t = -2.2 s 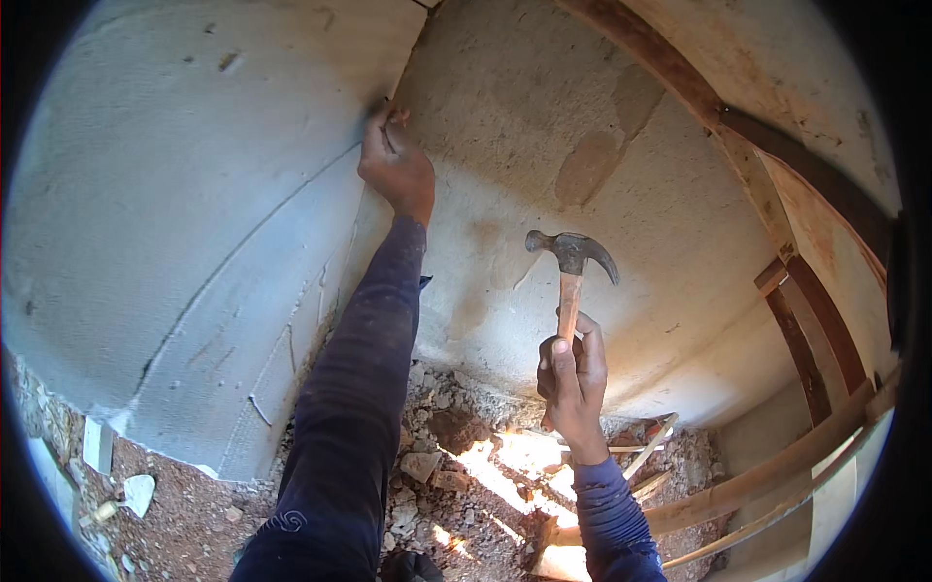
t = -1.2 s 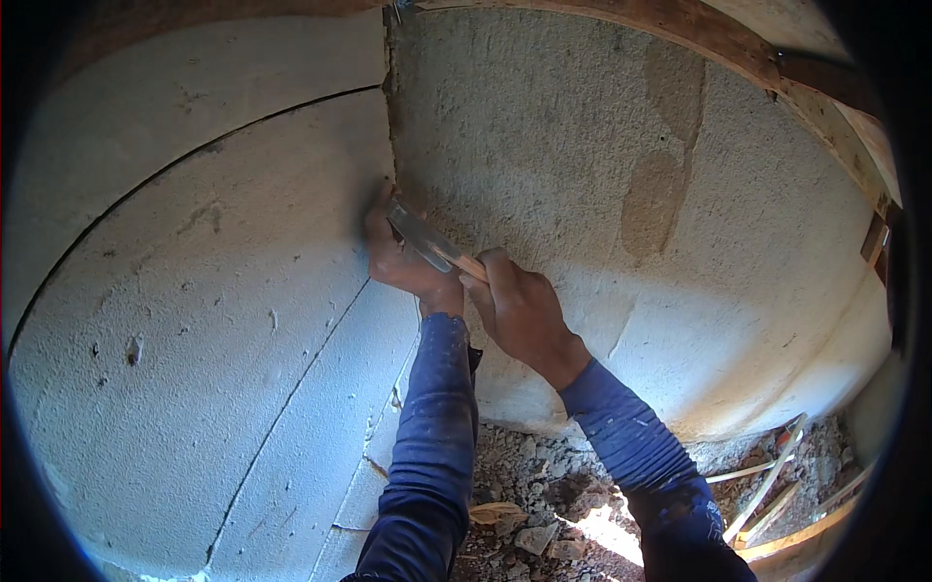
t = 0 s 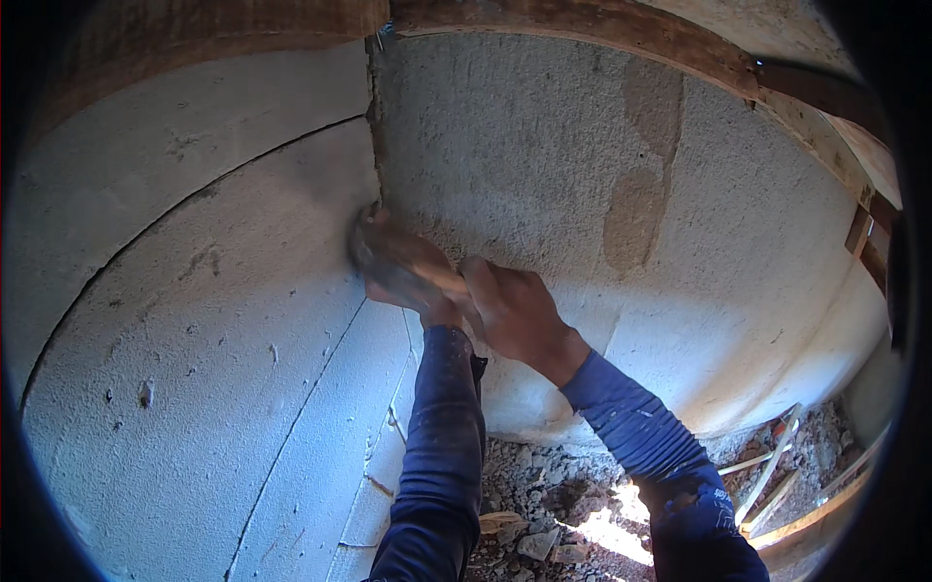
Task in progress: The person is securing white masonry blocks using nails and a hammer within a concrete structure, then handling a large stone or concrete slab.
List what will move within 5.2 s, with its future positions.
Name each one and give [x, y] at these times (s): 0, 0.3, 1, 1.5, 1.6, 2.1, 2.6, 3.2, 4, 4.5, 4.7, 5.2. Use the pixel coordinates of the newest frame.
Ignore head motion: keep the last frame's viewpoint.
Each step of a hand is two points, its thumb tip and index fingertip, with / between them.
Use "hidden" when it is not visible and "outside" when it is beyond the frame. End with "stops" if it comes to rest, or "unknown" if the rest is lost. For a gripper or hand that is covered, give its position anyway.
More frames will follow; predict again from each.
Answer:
claw hammer with orange wooden handle: [441, 279] [446, 285] [449, 263] [548, 308] [514, 300] [461, 275] [458, 298] [429, 275] [495, 269] [459, 262] [435, 265] [476, 285]
right hand: [453, 297]/[468, 273] [460, 303]/[477, 281] [468, 290]/[483, 269] [528, 347]/[524, 342] [515, 351]/[513, 347] [458, 324]/[463, 320] [430, 325]/[435, 318] [420, 323]/[436, 308] [456, 305]/[455, 300] [445, 298]/[455, 282] [434, 298]/[443, 280] [442, 302]/[445, 273]

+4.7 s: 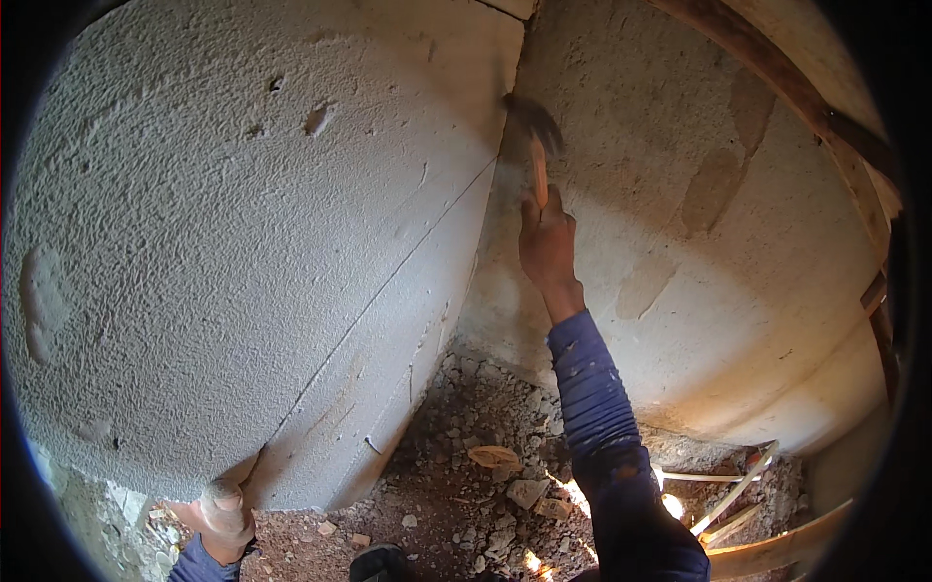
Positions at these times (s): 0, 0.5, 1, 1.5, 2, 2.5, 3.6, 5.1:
claw hammer with orange wooden handle: [540, 172] [566, 203] [538, 174] [592, 201] [555, 173] [590, 199] [557, 169] [546, 165]
left hand: [227, 483]/[175, 452] [234, 480]/[168, 447] [221, 475]/[167, 440] [212, 473]/[164, 430] [221, 478]/[172, 449] [226, 475]/[176, 446] [232, 478]/[158, 424] [216, 453]/[184, 424]
right hand: [532, 200]/[541, 189] [531, 209]/[540, 186] [536, 201]/[549, 188] [546, 202]/[560, 193] [550, 204]/[558, 198] [547, 201]/[558, 185] [554, 195]/[571, 186] [541, 191]/[557, 188]

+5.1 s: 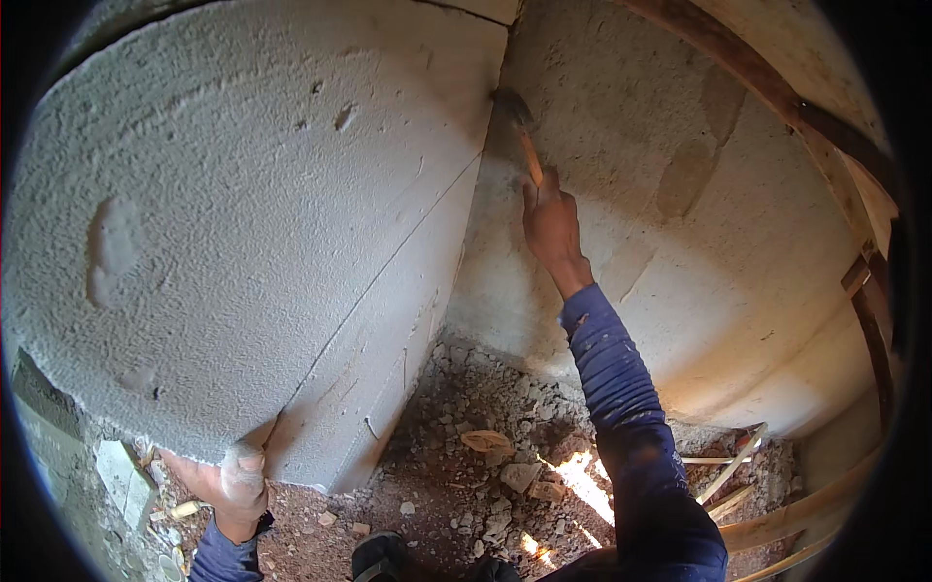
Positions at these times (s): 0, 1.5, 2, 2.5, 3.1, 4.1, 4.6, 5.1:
claw hammer with orange wooden handle: [532, 159] [572, 320] [522, 416] [518, 458] [496, 475] [553, 536] [525, 477] [490, 477]
left hand: [221, 440]/[190, 411] [269, 451]/[171, 314] [278, 428]/[196, 321] [291, 428]/[205, 333] [297, 439]/[205, 343] [548, 512]/[550, 514] [512, 504]/[510, 505] [476, 511]/[471, 506]
right hand: [527, 182]/[542, 180] [563, 341]/[577, 343] [525, 440]/[536, 426] [529, 482]/[538, 473] [509, 499]/[521, 495] [571, 529]/[544, 529] unknown

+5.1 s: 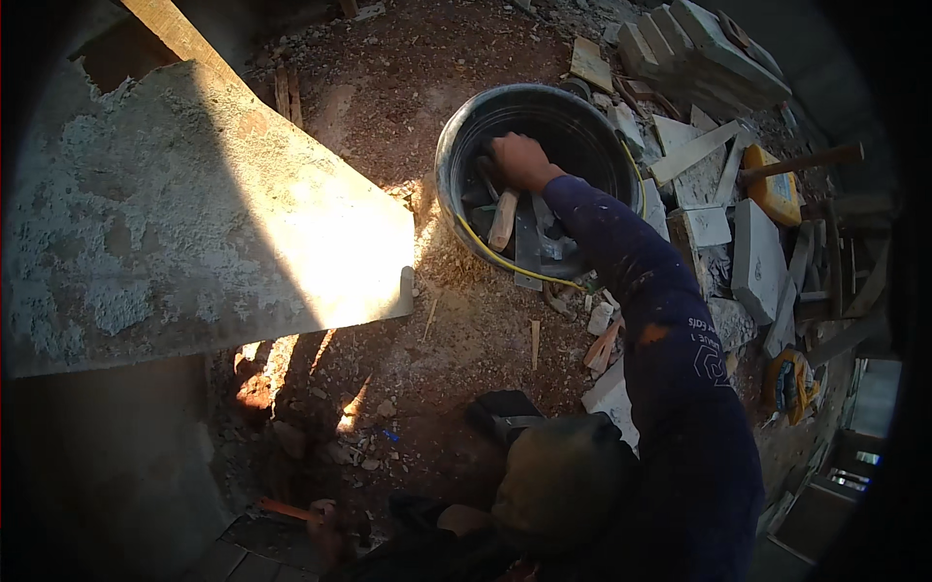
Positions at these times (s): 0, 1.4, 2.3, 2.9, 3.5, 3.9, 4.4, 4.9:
claw hammer with orange wooden handle: [296, 512] outside outside outside outside outside outside outside
left hand: [331, 504]/[330, 505] outside outside outside outside outside outside outside
right hand: [494, 164]/[499, 159] [342, 562]/[324, 566] outside outside outside outside outside outside

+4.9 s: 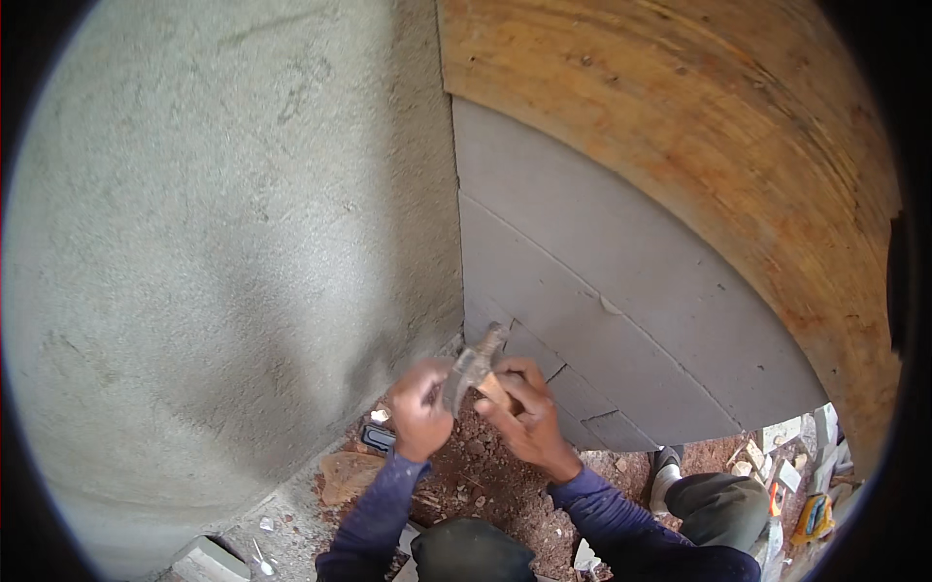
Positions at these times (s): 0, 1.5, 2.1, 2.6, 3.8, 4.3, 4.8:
claw hammer with orange wooden handle: [495, 393] [507, 273] [521, 289] [488, 240] [506, 274] [498, 256] [485, 228]
left hand: [454, 375]/[453, 370] [442, 165]/[463, 138] [443, 156]/[464, 140] [442, 153]/[456, 140] [436, 175]/[462, 144] stops
right hand: [478, 407]/[484, 383] [473, 278]/[469, 277] [470, 281]/[470, 270] [469, 254]/[471, 261] [465, 256]/[466, 231] [462, 247]/[476, 211] [462, 245]/[471, 212]

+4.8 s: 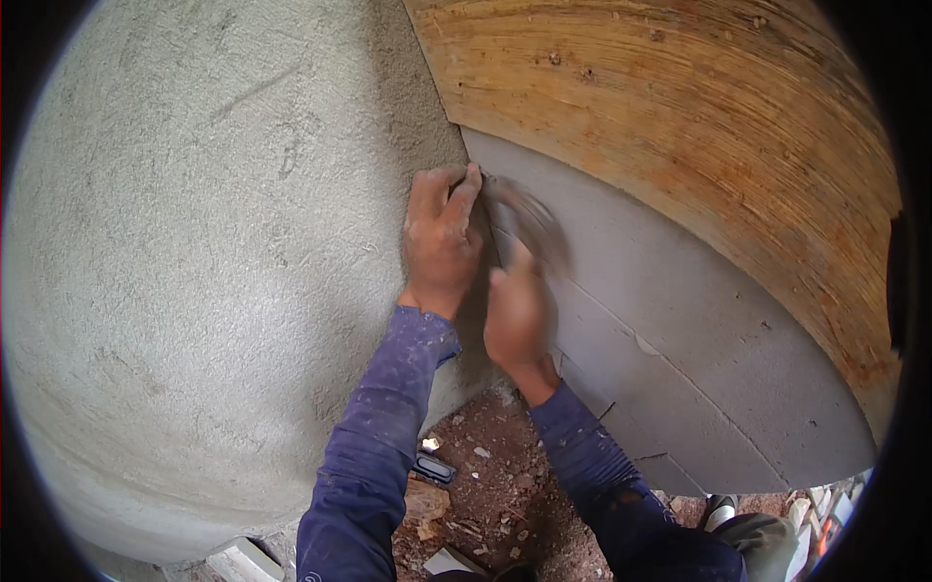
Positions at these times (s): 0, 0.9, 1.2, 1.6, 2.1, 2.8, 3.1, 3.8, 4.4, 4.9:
claw hammer with orange wooden handle: [523, 259] [511, 254] [543, 289] [524, 269] [551, 312] [516, 478] [530, 506] [545, 506] [473, 543] hidden
left hand: [461, 200]/[480, 169] [462, 195]/[478, 165] [463, 192]/[474, 147] [457, 190]/[437, 133] [475, 201]/[467, 149] [534, 463]/[546, 458] [550, 496]/[556, 491] [566, 492]/[574, 491] [511, 549]/[500, 541] unknown
right hand: [499, 278]/[508, 242] [492, 270]/[507, 237] [501, 280]/[515, 247] [495, 271]/[505, 233] [522, 325]/[540, 290] [771, 497]/[790, 478] [839, 432]/[843, 397] [833, 435]/[838, 393] [738, 540]/[737, 523] unknown

